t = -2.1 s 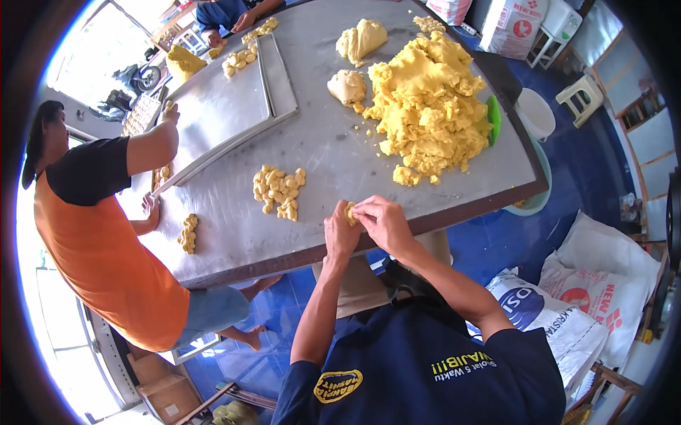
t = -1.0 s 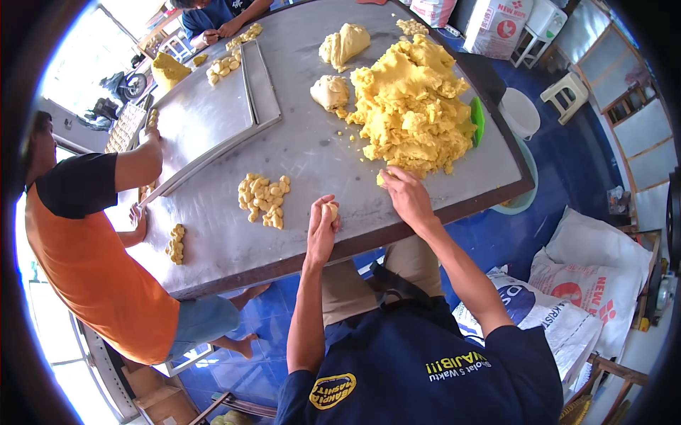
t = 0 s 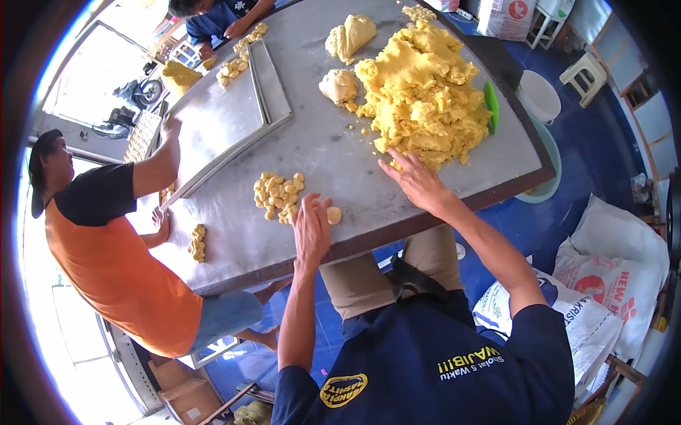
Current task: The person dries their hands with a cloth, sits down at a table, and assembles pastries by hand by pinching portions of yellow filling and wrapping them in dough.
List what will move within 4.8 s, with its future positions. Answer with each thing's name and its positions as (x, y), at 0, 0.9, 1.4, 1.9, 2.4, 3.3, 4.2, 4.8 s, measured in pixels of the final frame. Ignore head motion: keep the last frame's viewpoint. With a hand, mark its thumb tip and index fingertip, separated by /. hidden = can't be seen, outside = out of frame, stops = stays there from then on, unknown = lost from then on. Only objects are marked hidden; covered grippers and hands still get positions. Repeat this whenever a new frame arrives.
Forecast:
small dough piece: hidden hidden (280, 213) (331, 221) (329, 224) (336, 218) (342, 212) (356, 218)
yellow filling portion: hidden hidden hidden (406, 175) (411, 169) (405, 157) (347, 211) hidden
left hand: (322, 199)/(323, 200) (264, 213)/(252, 207) (283, 212)/(285, 200) (325, 188)/(315, 183) (336, 189)/(329, 179) (329, 214)/(325, 210) (355, 208)/(348, 207) (365, 213)/(357, 204)
right hand: (406, 175)/(379, 157) (406, 172)/(397, 150) (406, 176)/(398, 162) (410, 189)/(399, 168) (412, 187)/(407, 165) (414, 175)/(399, 161) (347, 211)/(341, 203) (354, 211)/(348, 193)

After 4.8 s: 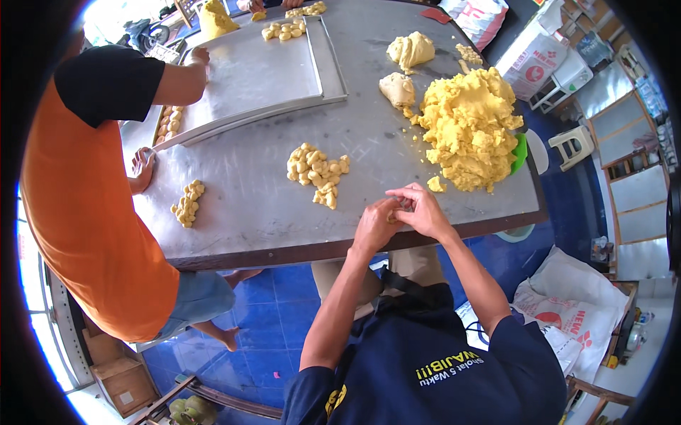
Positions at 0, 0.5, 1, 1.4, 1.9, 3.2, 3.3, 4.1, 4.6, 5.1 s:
small dough piece: (394, 216) (369, 198) (368, 198) (378, 204) (373, 215) hidden hidden hidden hidden hidden
yellow filling portion: hidden hidden hidden hidden hidden hidden hidden hidden (445, 185) (452, 203)
left hand: (405, 214)/(398, 203) (384, 193)/(378, 191) (362, 187)/(371, 184) (380, 202)/(378, 196) (376, 169)/(369, 167) (307, 186)/(303, 187) (316, 192)/(311, 191) (312, 222)/(318, 205) (377, 193)/(365, 190) (383, 179)/(375, 166)
right hand: (395, 209)/(391, 190) (455, 159)/(452, 141) (434, 179)/(438, 162) (440, 202)/(438, 179) (440, 197)/(434, 178) (441, 188)/(433, 171) (447, 197)/(444, 177) (452, 205)/(446, 184) (451, 193)/(444, 182) (457, 217)/(447, 199)

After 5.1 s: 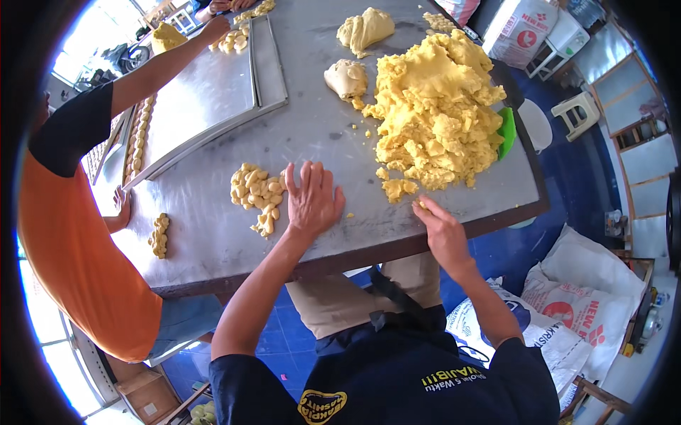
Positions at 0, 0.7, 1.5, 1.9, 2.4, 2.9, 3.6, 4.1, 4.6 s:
small dough piece: hidden (322, 220) (337, 224) (343, 226) (337, 222) (331, 218) (318, 225) (327, 232) (222, 84)
yellow filling portion: (422, 204) (379, 207) (340, 223) (344, 225) hidden hidden hidden hidden hidden
left hand: (336, 186)/(325, 173) (314, 218)/(309, 209) (349, 222)/(340, 216) (360, 225)/(349, 211) (311, 204)/(333, 215) (320, 208)/(336, 203) (306, 202)/(306, 198) (320, 230)/(319, 210) (256, 216)/(254, 211)
right hand: (429, 220)/(416, 200) (388, 227)/(374, 201) (349, 223)/(342, 211) (349, 219)/(346, 197) (392, 199)/(388, 185) (395, 190)/(380, 178) (392, 197)/(386, 177) (406, 195)/(403, 174) (403, 202)/(397, 181)

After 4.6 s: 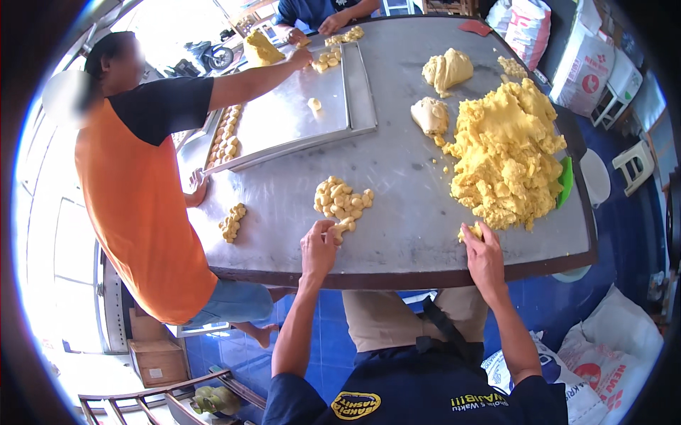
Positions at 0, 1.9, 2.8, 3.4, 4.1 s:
small dough piece: (334, 233) (393, 250) (396, 245) (395, 245) (412, 247)
yellow filling portion: (473, 231) (473, 239) (450, 251) (431, 248) (414, 245)
left hand: (335, 228)/(334, 223) (413, 210)/(403, 197) (390, 241)/(388, 236) (390, 237)/(391, 232) (417, 251)/(412, 235)
right hand: (468, 240)/(466, 219) (486, 257)/(478, 236) (464, 264)/(450, 250) (433, 264)/(418, 245) (418, 254)/(414, 243)

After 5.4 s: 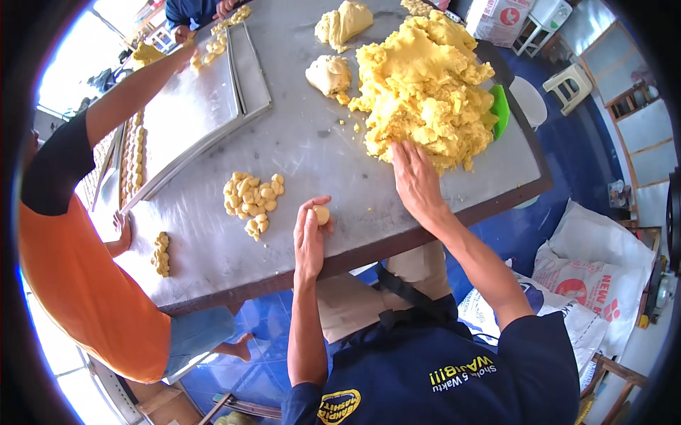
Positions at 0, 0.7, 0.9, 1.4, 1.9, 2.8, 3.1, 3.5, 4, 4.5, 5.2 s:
small dough piece: (320, 215) (311, 230) (311, 230) (274, 222) (189, 115) stops
small dough piece: hidden hidden hidden hidden hidden hidden (253, 223) (298, 235) hidden hidden (357, 209)
yellow filling portion: hidden hidden hidden hidden hidden hidden hidden (405, 190) (406, 171) (370, 208) (363, 212)
left hand: (312, 206)/(324, 202) (301, 218)/(302, 215) (294, 186)/(295, 191) (275, 228)/(268, 215) (262, 234)/(249, 230) (233, 201)/(235, 203) (253, 226)/(253, 216) (297, 241)/(294, 221) (333, 186)/(321, 175) (314, 188)/(306, 182) (342, 210)/(343, 204)
right hand: (400, 165)/(397, 141) (403, 176)/(399, 148) (398, 179)/(393, 152) (404, 188)/(401, 172) (400, 193)/(399, 169) (411, 193)/(405, 169) (407, 182)/(399, 166) (412, 199)/(407, 176) (411, 187)/(403, 169) (391, 214)/(374, 203) (371, 220)/(364, 199)

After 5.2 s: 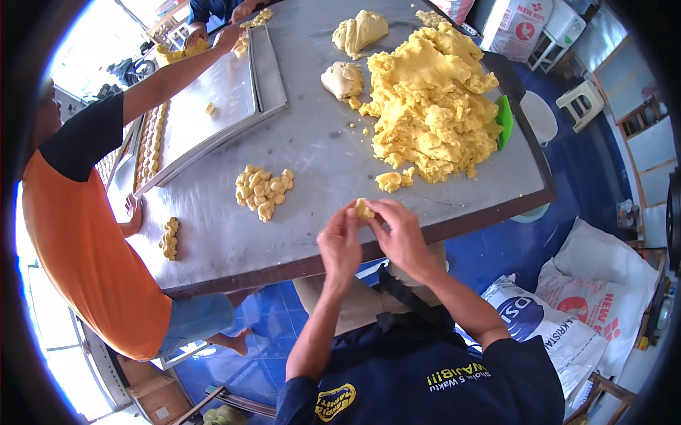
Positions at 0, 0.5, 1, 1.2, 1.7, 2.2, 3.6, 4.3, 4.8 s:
small dough piece: (363, 208) (354, 217) (358, 229) (347, 210) (351, 217) hidden (319, 229) stops
yellow filling portion: (367, 210) (354, 217) (348, 212) (346, 209) (350, 216) hidden hidden hidden hidden
left hand: (347, 207)/(349, 203) (362, 220)/(353, 211) (374, 223)/(362, 213) (367, 210)/(351, 202) (368, 215)/(357, 205) (361, 207)/(358, 208) (313, 179)/(307, 181) (271, 210)/(260, 206) (257, 186)/(260, 187)
right hand: (374, 219)/(369, 198) (361, 226)/(351, 210) (361, 217)/(357, 196) (417, 178)/(402, 166) (360, 215)/(359, 211) (386, 184)/(383, 174) (408, 197)/(402, 182) (407, 196)/(396, 168) (408, 190)/(404, 167)

